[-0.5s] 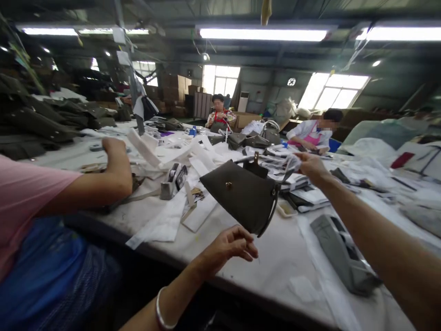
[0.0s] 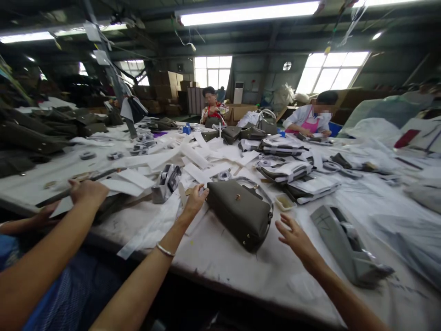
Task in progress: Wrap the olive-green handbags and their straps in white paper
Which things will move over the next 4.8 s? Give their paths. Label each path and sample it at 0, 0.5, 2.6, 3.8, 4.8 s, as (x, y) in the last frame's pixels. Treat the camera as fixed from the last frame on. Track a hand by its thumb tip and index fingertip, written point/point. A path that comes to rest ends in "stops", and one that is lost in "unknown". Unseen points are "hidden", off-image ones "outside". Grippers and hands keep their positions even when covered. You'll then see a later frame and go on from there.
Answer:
olive-green handbag with gold clasp: (239, 211) (257, 230) (252, 229) (253, 236) (250, 227)
left hand: (207, 189)/(205, 186) (221, 214)/(217, 209) (240, 247)/(249, 229) (243, 258)/(249, 233) (236, 240)/(245, 231)
right hand: (276, 220)/(278, 214) (288, 220)/(289, 214) unknown

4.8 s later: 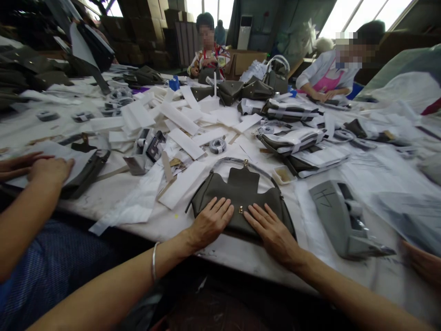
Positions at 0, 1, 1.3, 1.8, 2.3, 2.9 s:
olive-green handbag with gold clasp: (240, 204) (240, 206) (243, 206) (249, 205) (245, 205) (238, 207)
left hand: (223, 219)/(234, 209) (239, 210)/(241, 218) (242, 213)/(247, 210) (240, 219)/(243, 208) (218, 215)/(214, 195) (213, 236)/(210, 204)
right hand: (264, 228)/(245, 215) (254, 234)/(247, 215) (253, 234)/(246, 215) (236, 218)/(236, 200) (231, 220)/(231, 202) (230, 217)/(228, 201)

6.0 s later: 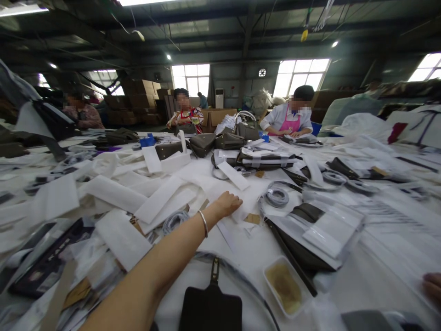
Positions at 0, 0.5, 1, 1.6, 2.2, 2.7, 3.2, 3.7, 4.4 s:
olive-green handbag with gold clasp: (210, 314) (210, 314) outside outside outside outside stops
bunch of thin white paper sheets: (240, 204) (236, 213) (133, 215) (133, 225) (70, 293) stops
left hand: (236, 204)/(238, 205) (226, 197)/(230, 199) (87, 252)/(118, 240) (173, 245)/(177, 243) outside unknown

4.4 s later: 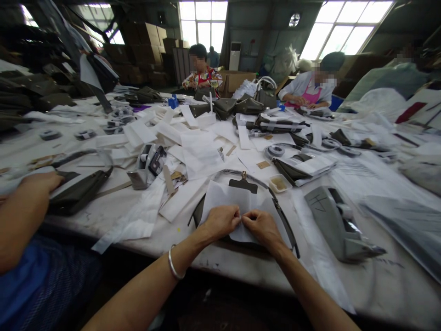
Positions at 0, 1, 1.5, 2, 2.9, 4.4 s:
white wrapping paper sheet: (240, 210) (242, 213) (242, 214) (243, 216) (246, 222) (246, 226)
left hand: (237, 219)/(237, 218) (236, 223)/(237, 223) (237, 222)/(239, 220) (238, 207)/(239, 205) (234, 202)/(234, 201) (234, 196)/(232, 196)
right hand: (245, 218)/(242, 222) (246, 227)/(242, 232) (241, 210)/(235, 211) (245, 209)/(238, 205) (247, 204)/(245, 202) (262, 188)/(257, 187)

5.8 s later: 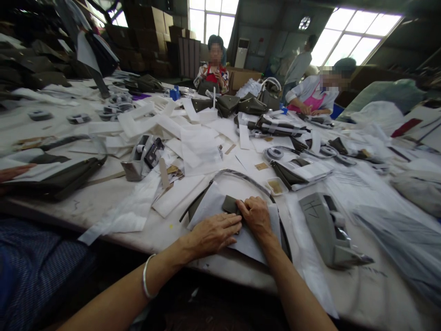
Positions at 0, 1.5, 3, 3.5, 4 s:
white foam strip: (176, 195) (176, 195) (249, 223) (240, 226) (238, 231)
left hand: (236, 241)/(242, 228) (236, 246)/(233, 238) (227, 226)/(235, 221) (225, 232)/(240, 224) (226, 230)/(240, 227)
right hand: (239, 201)/(244, 212) (237, 225)/(235, 232) (241, 255)/(236, 237) (257, 237)/(245, 217) (243, 252)/(245, 230)

